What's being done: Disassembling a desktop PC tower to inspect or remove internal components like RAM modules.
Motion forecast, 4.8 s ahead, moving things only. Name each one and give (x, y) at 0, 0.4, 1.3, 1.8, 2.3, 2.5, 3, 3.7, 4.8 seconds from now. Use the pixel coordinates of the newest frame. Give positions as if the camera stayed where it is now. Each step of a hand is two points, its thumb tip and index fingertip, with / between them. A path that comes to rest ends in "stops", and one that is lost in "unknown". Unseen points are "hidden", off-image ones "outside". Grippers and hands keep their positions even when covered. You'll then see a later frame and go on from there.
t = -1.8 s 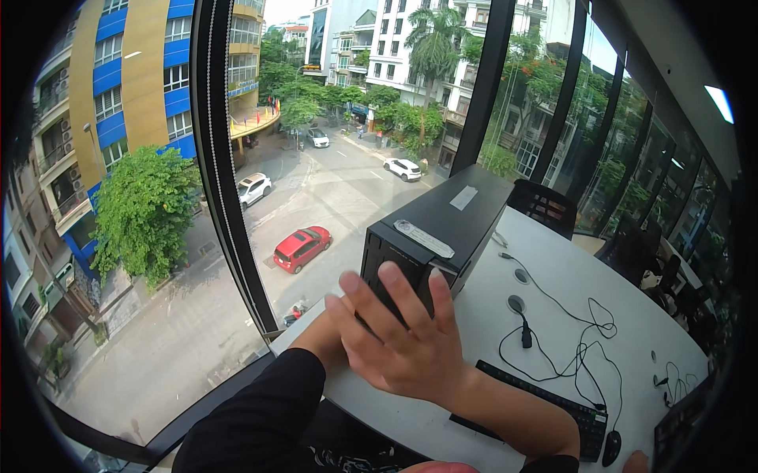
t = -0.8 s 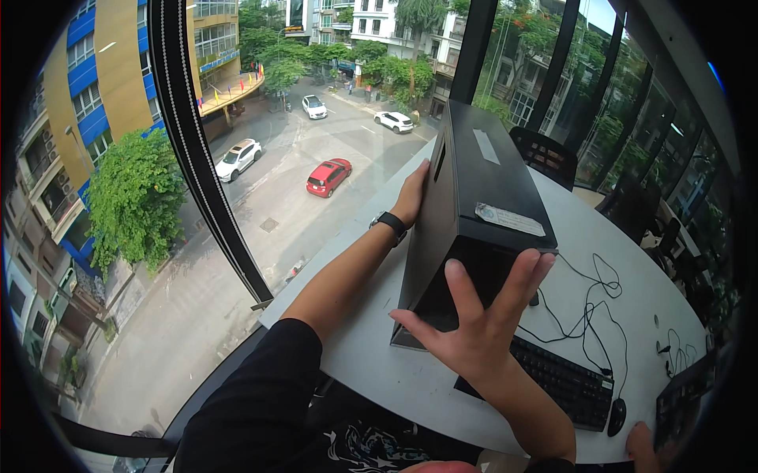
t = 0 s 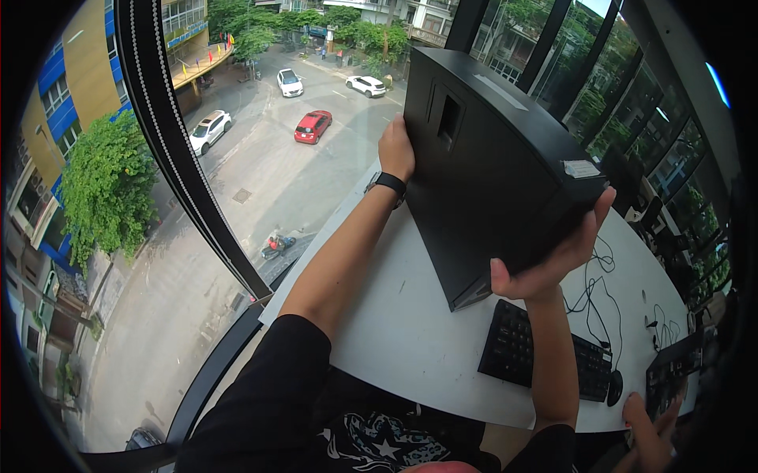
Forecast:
black desktop PC tower: (491, 171) (505, 167) (516, 170) (509, 167) (495, 159) (496, 161) (502, 168) stops
PC case side panel: (474, 183) (490, 171) (501, 173) (492, 172) (479, 168) (481, 167) (484, 172) stops
left hand: (396, 113)/(406, 123) (384, 111)/(392, 119) (381, 119)/(383, 129) (371, 127)/(374, 142) (363, 127)/(365, 146) (362, 125)/(368, 146) (347, 113)/(363, 138) (374, 89)/(359, 70) (449, 114)/(449, 58)
right hand: (496, 258)/(589, 207) (532, 218)/(604, 158) (569, 180)/(601, 153) (558, 188)/(582, 158) (512, 224)/(537, 188) stops

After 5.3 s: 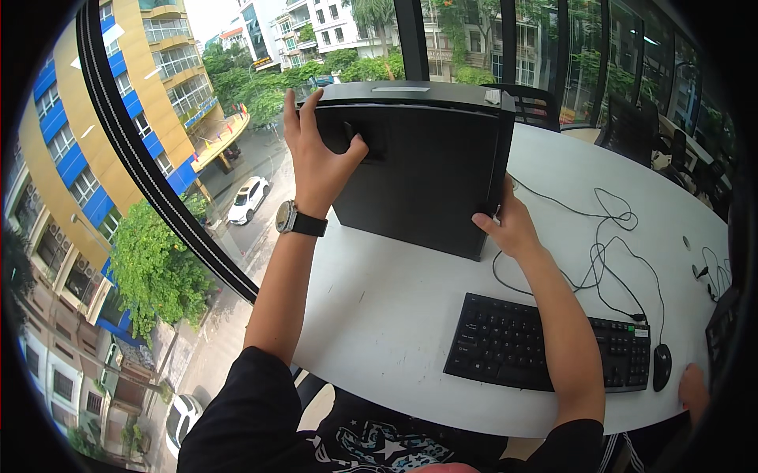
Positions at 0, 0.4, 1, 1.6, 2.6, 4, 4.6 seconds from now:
PC case side panel: (411, 177) (399, 193) (376, 302) (383, 305) stops
black slim optical drive with yellow label: hidden (453, 158) (453, 158) (453, 158) (453, 158) (448, 159) (436, 176)
left hand: (355, 138)/(325, 91) (344, 168)/(303, 119) (307, 328)/(325, 296) (327, 366)/(340, 305) (425, 168)/(397, 153) (427, 168)/(389, 158) (408, 196)/(400, 177)
right hand: (469, 218)/(500, 167) (481, 216)/(502, 167) (481, 211)/(502, 166) (484, 208)/(503, 165) (484, 212)/(503, 167) (476, 213)/(499, 167) (474, 212)/(497, 166)

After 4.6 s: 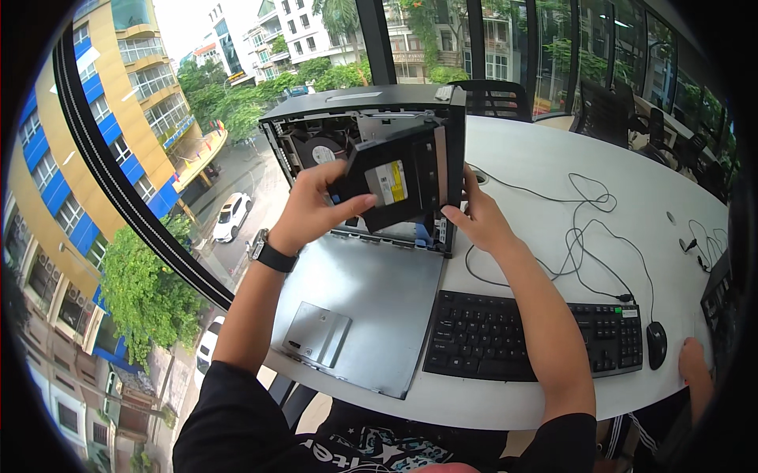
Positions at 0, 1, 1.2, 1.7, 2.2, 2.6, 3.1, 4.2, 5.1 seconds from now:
black slim optical drive with yellow label: (393, 179) (391, 291) stops
silver metal drive cage with blue latch: (397, 125) (397, 125) (397, 125) (397, 125) (397, 125) (397, 125) (403, 160) (405, 163) (399, 283)
left hand: (369, 201)/(360, 183) (372, 284)/(350, 293) (373, 288)/(336, 296) (347, 221)/(333, 209) (348, 224)/(331, 221) (350, 209)/(337, 200) (405, 210)/(398, 194) (397, 213)/(394, 207) (372, 336)/(369, 327)
right hand: (440, 209)/(462, 161) (447, 209)/(467, 163) (447, 208)/(467, 163) (447, 209)/(467, 160) (447, 208)/(467, 160) (447, 208)/(467, 161) (434, 203)/(473, 148) (441, 200)/(472, 149) (456, 200)/(478, 148)

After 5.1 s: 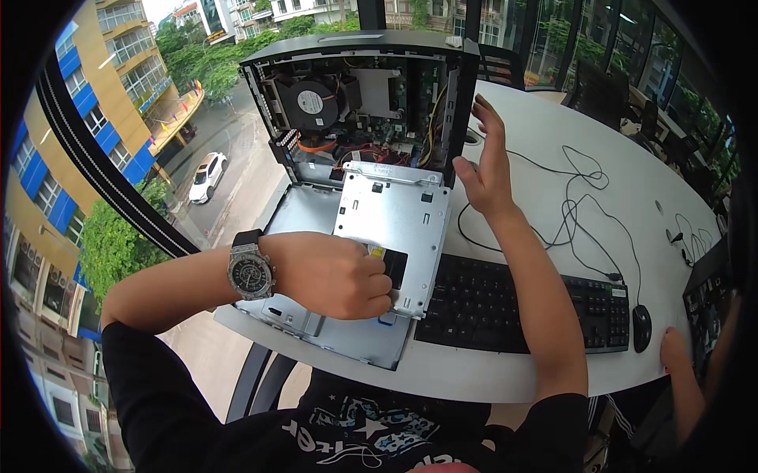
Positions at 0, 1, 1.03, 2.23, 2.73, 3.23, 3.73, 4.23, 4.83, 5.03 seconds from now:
black desktop PC tower: (361, 109) (361, 109) (361, 109) (361, 109) (361, 109) (376, 111) (386, 110) (368, 109) (380, 117) (385, 118)
left hand: (360, 300)/(357, 291) (389, 211)/(376, 194) (395, 183)/(382, 169) (415, 91)/(405, 95) (405, 97)/(389, 101) (410, 19)/(402, 26) (401, 35)/(424, 27) (375, 33)/(377, 32) (404, 63)/(385, 45) (404, 60)/(384, 47)
right hand: (454, 156)/(479, 105) (420, 183)/(419, 171) (412, 188)/(413, 177) (392, 175)/(415, 179) (383, 172)/(403, 169) (389, 170)/(413, 176) (394, 175)/(417, 181) (418, 42)/(409, 13) (431, 44)/(445, 40) (438, 40)/(448, 40)

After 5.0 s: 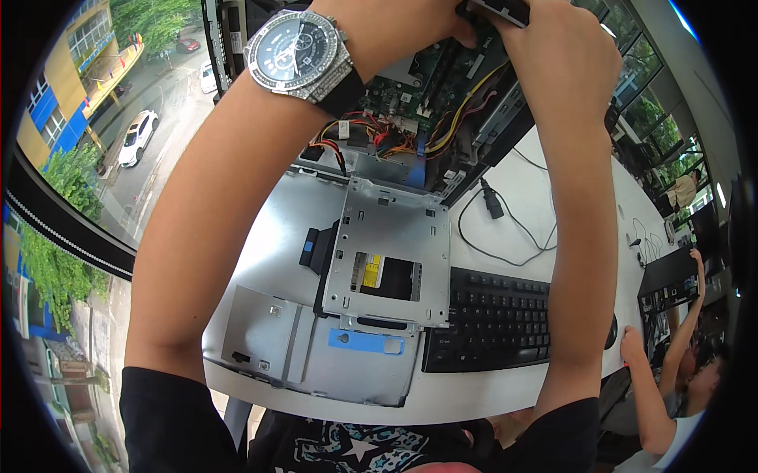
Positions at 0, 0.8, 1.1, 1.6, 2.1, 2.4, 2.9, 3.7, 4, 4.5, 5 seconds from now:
black desktop PC tower: (391, 80) (365, 74) (348, 71) (401, 74) (368, 70) stops
black RAM module: (439, 78) (439, 78) (426, 70) (406, 67) (357, 123) (369, 189) (367, 190) (385, 237) (336, 254) (327, 304) (365, 161)
left hand: (458, 14)/outside (443, 94)/(407, 86) (439, 62)/(403, 64) (422, 56)/(392, 60) (355, 132)/(315, 143) (371, 206)/(349, 198) (365, 193)/(352, 185) (358, 216)/(388, 221) (334, 231)/(356, 205) (328, 267)/(351, 232) (356, 177)/(348, 194)
right hand: (513, 9)/(529, 14) (506, 29)/(509, 21) (504, 30)/(504, 14) (633, 89)/(610, 49) (665, 121)/(630, 65) (654, 119)/(612, 59) (641, 114)/(602, 53) (616, 109)/(593, 52) (567, 90)/(559, 41) (578, 93)/(571, 42) (578, 102)/(563, 59)

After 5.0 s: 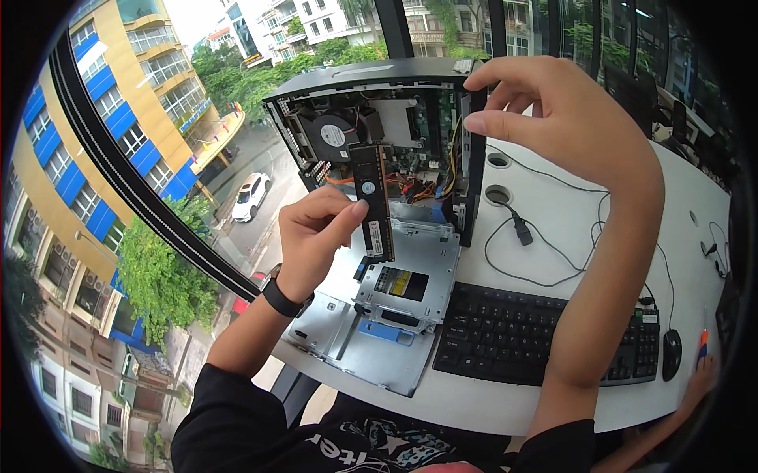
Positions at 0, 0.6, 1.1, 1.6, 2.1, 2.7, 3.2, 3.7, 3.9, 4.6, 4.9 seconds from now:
black RAM module: (372, 203) (371, 193) (423, 217) (411, 257) stops
left hand: (362, 212)/(361, 222) (365, 198)/(378, 215) (360, 285)/(359, 279) outside/(413, 468) (385, 415)/(387, 410) (393, 393)/(393, 386) (379, 398)/(378, 393) unknown
right hand: (475, 123)/(480, 90) (389, 222)/(408, 182) (439, 241)/(441, 212) (433, 272)/(434, 246) (569, 300)/(578, 276) (564, 357)/(590, 331) (566, 355)/(592, 329) (569, 352)/(592, 327) (568, 350)/(591, 326) (562, 363)/(588, 336) (556, 365)/(583, 336)

